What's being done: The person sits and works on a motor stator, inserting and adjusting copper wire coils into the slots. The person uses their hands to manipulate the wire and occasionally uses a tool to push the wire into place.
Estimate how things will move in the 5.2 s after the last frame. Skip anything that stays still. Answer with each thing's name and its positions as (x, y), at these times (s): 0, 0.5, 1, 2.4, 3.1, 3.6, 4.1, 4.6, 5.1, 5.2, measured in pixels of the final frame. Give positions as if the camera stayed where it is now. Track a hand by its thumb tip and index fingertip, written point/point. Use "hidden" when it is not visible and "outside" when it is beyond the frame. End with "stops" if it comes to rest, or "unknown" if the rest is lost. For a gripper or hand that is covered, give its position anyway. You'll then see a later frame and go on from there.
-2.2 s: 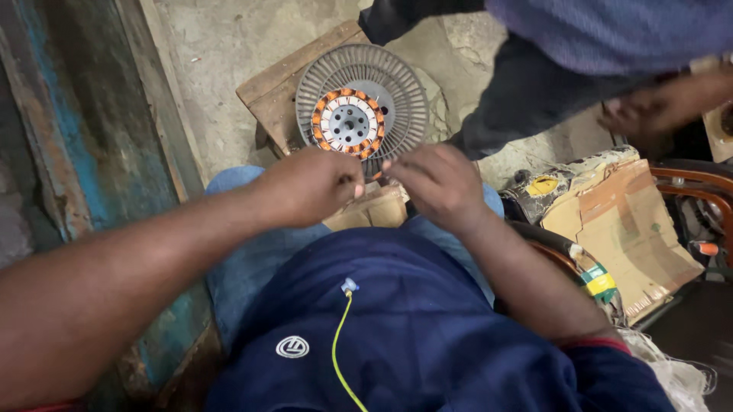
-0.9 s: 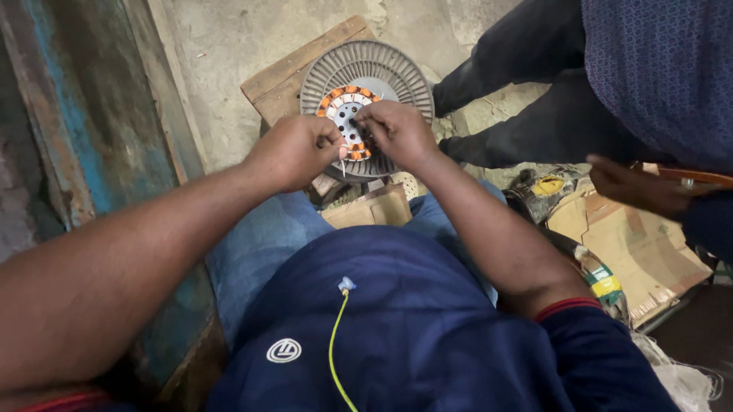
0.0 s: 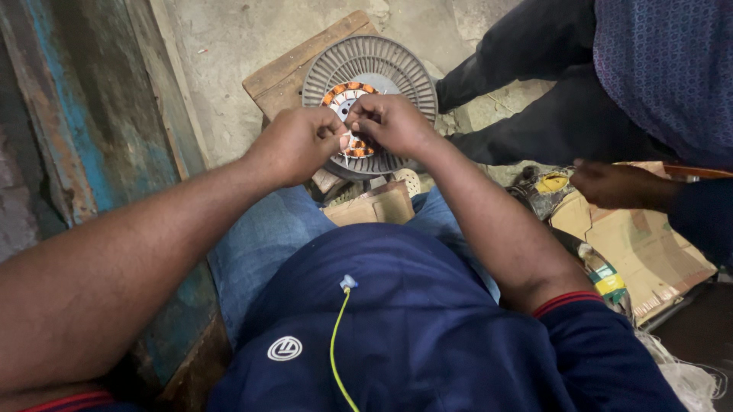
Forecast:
left hand: (344, 144)/(338, 143) (347, 144)/(344, 139) (345, 143)/(341, 136) (344, 140)/(338, 134) (344, 139)/(339, 129) stops

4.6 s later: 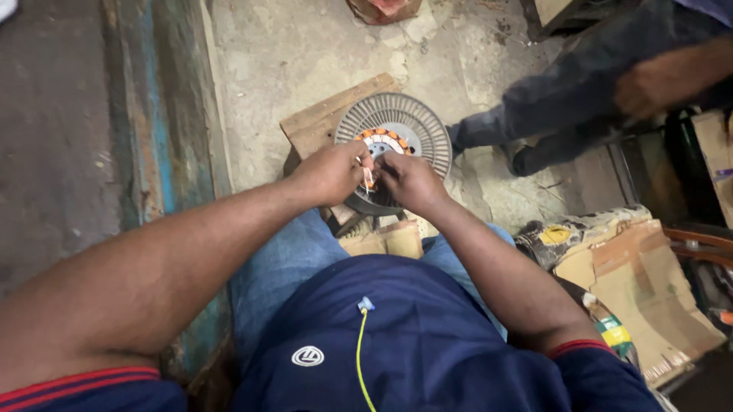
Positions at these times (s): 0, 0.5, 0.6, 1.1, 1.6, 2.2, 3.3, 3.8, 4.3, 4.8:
copper lead wire with white sleeve: (366, 181) (364, 179) (365, 179) (367, 175) (374, 175) (383, 171) (368, 174) (369, 178) (370, 173) (371, 170)
right hand: (378, 172)/(381, 166) (387, 169)/(384, 164) (385, 168)/(383, 162) (384, 167)/(383, 161) (389, 168)/(384, 163) (392, 168)/(393, 164) (383, 167)/(381, 161) stops

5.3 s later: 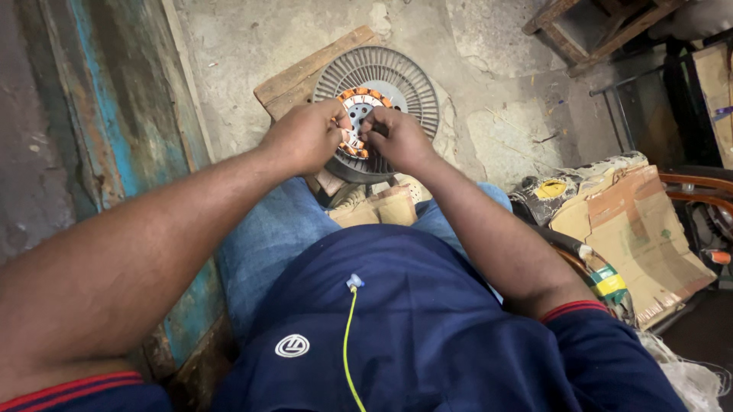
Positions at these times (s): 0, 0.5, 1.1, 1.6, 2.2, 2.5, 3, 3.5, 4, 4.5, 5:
copper lead wire with white sleeve: (347, 140) (350, 145) (349, 148) (353, 150) (350, 144) (344, 136) (350, 143) (348, 141) (349, 144) (345, 152) (350, 157)
left hand: (343, 137)/(341, 129) (345, 138)/(342, 130) (342, 137)/(341, 128) (348, 139)/(348, 133) (338, 139)/(339, 130) (345, 131)/(347, 120) (348, 124)/(350, 106) (345, 123)/(344, 102) (347, 124)/(347, 106) stops
right hand: (366, 135)/(368, 131) (364, 141)/(366, 134) (361, 165)/(371, 155) (360, 159)/(368, 154) (369, 170)/(375, 164) (370, 182)/(374, 175) (372, 208)/(379, 205) (372, 211)/(380, 207) (364, 219)/(372, 212) (367, 224)/(373, 220) (375, 235)/(382, 231)

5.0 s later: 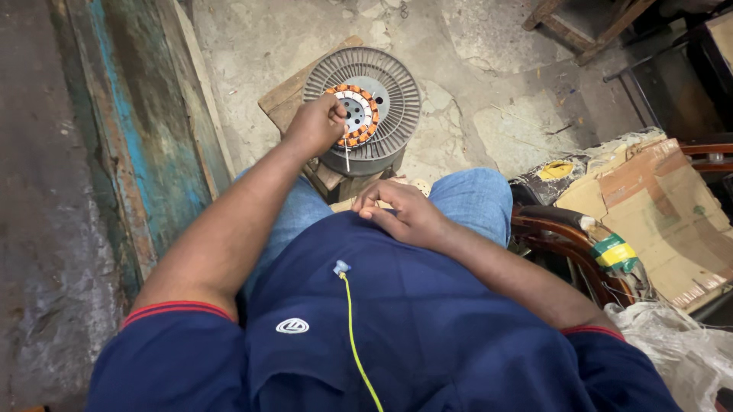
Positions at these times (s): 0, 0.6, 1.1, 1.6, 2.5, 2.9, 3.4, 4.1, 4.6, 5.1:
copper lead wire with white sleeve: (347, 157) (345, 154) (347, 153) (353, 154) (382, 169) hidden hidden (369, 157) stops
left hand: (343, 125)/(341, 115) (332, 152)/(342, 126) (333, 151)/(340, 130) (343, 148)/(347, 126) (370, 164)/(367, 160) (354, 167)/(356, 164) (376, 197)/(384, 189) (381, 186)/(387, 175) (384, 201)/(391, 190) (395, 210)/(399, 201)
right hand: (363, 214)/(369, 210) (367, 208)/(372, 203) (370, 206)/(376, 202) (375, 200)/(380, 198) (398, 190)/(400, 188) (392, 202)/(392, 197) (378, 201)/(373, 170) (389, 190)/(381, 176) (386, 194)/(379, 177) (392, 198)/(387, 185)

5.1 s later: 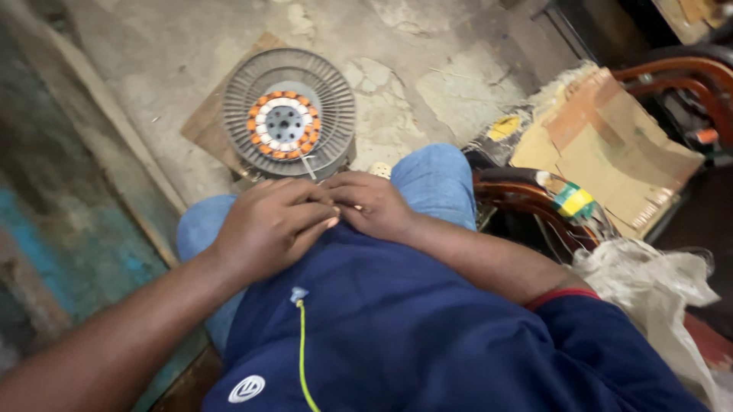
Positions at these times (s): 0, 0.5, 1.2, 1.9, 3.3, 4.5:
copper lead wire with white sleeve: (307, 166) (307, 166) (304, 173) (297, 160) (279, 140) (283, 142)
left hand: (330, 226)/(331, 216) (278, 172)/(276, 159) (298, 171)/(296, 160) (298, 177)/(295, 173) (275, 138)/(269, 135) (277, 140)/(271, 134)
right hand: (333, 206)/(323, 195) (328, 218)/(317, 212) (323, 224)/(313, 216) (310, 158)/(308, 150) (287, 120)/(279, 114) (291, 121)/(288, 117)

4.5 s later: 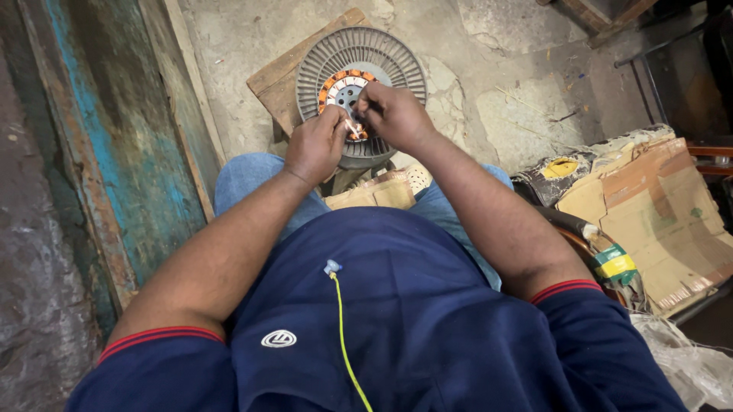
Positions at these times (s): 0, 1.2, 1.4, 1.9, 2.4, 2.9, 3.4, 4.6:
right hand: (365, 110)/(365, 105) (363, 112)/(364, 108) (360, 115)/(359, 109) (365, 110)/(366, 105) (365, 115)/(367, 109) (367, 123)/(360, 102) (367, 149)/(372, 131) (372, 176)/(375, 169)

